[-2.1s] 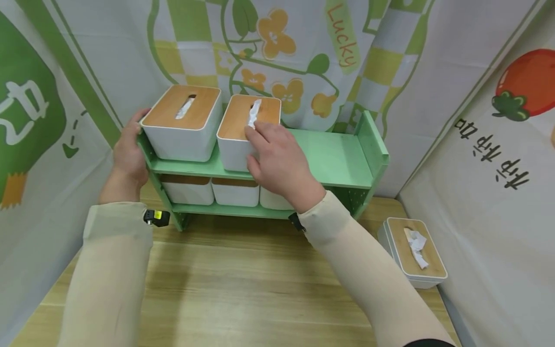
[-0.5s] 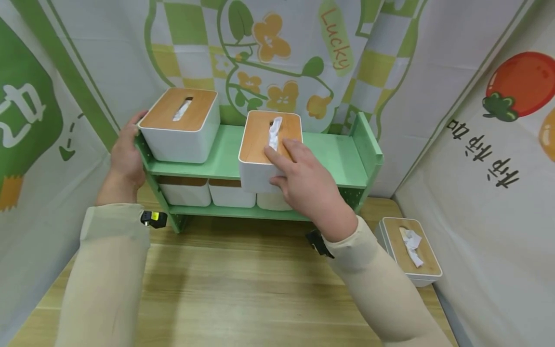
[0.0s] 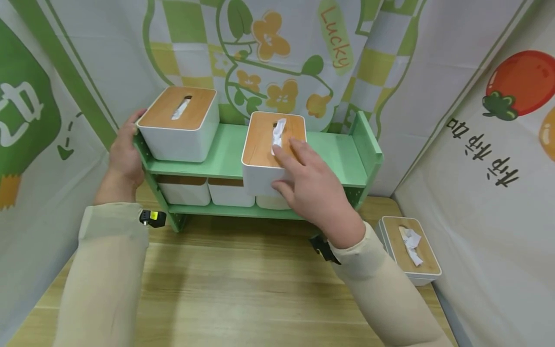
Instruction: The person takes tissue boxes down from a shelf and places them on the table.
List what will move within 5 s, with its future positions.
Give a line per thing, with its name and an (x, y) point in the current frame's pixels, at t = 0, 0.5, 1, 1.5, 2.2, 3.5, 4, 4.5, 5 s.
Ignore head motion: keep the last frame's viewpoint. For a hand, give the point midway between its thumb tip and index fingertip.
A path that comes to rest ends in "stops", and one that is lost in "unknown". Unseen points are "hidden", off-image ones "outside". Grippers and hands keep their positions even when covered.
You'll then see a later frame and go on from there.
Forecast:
narrow white tissue box with wooden lid: (274, 150) (275, 152) (275, 152) (275, 152) (278, 157) (280, 165) (283, 173) (280, 186) (274, 199)
right hand: (267, 167) (300, 153) (305, 164) (291, 160) (292, 164) (292, 170) (294, 174) (294, 186) (288, 198)

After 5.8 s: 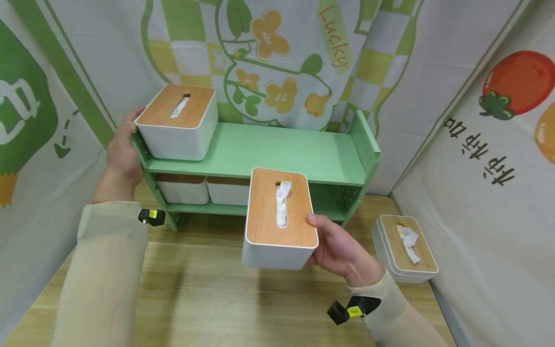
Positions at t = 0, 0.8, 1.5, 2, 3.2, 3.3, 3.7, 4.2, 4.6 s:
narrow white tissue box with wooden lid: (280, 216) (291, 233) (295, 247) (297, 259) (306, 262) (306, 262) (307, 262) (326, 265) (334, 266)
right hand: (292, 212) (300, 230) (303, 245) (304, 259) (314, 250) (308, 251) (285, 270) (300, 274) (307, 275)

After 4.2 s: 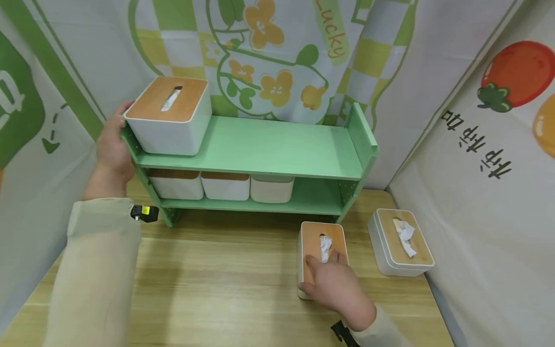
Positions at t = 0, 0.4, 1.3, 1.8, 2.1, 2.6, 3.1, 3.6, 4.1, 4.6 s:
narrow white tissue box with wooden lid: (323, 260) (330, 262) (352, 257) (360, 258) (364, 256) stops
right hand: (296, 269) (304, 270) (328, 267) (336, 266) (338, 265) (340, 263) (341, 263) (340, 262) (340, 263) (336, 251)

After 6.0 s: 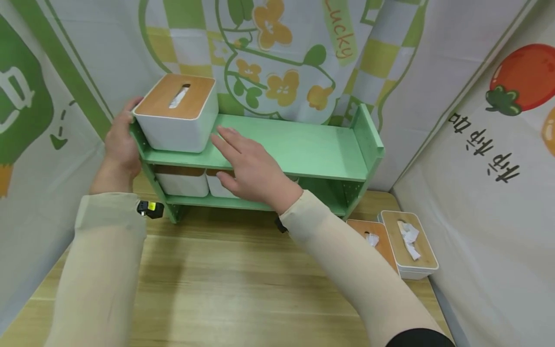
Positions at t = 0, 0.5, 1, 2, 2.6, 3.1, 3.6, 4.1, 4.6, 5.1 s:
large white tissue box with wooden lid: (177, 112) (176, 112) (179, 115) (188, 120) (198, 124) (214, 126) (245, 129) (273, 131) (289, 133) (296, 134)
right hand: (211, 154) (186, 134) (185, 128) (175, 138) (180, 140) (199, 143) (232, 145) (262, 144) (279, 147) (269, 146)

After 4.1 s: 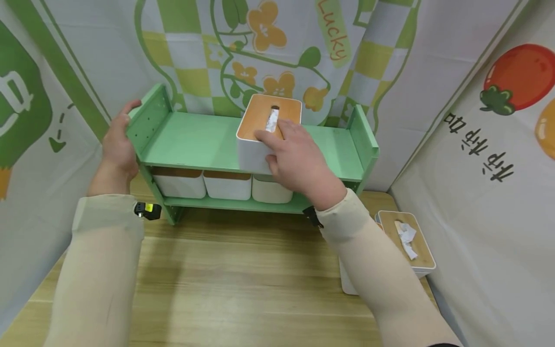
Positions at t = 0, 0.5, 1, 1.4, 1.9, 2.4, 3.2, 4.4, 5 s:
large white tissue box with wooden lid: (269, 132) (285, 134) (291, 136) (303, 137) (311, 142) (312, 144) (314, 145) (314, 150) (313, 155)
right hand: (257, 145) (274, 148) (264, 147) (278, 148) (287, 154) (292, 154) (332, 148) (332, 162) (327, 160)

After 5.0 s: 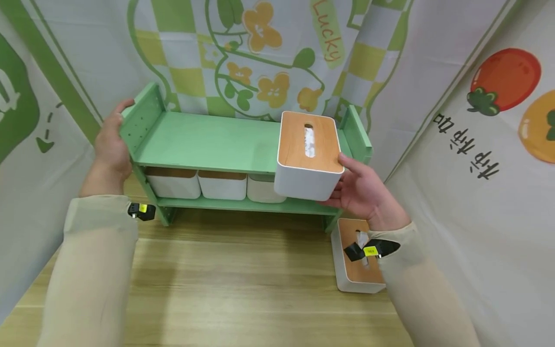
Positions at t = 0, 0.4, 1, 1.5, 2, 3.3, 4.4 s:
large white tissue box with wooden lid: (309, 154) (309, 157) (307, 168) (305, 181) (299, 195) (290, 229) (289, 250)
right hand: (322, 160) (319, 161) (321, 173) (318, 186) (313, 199) (302, 233) (300, 253)

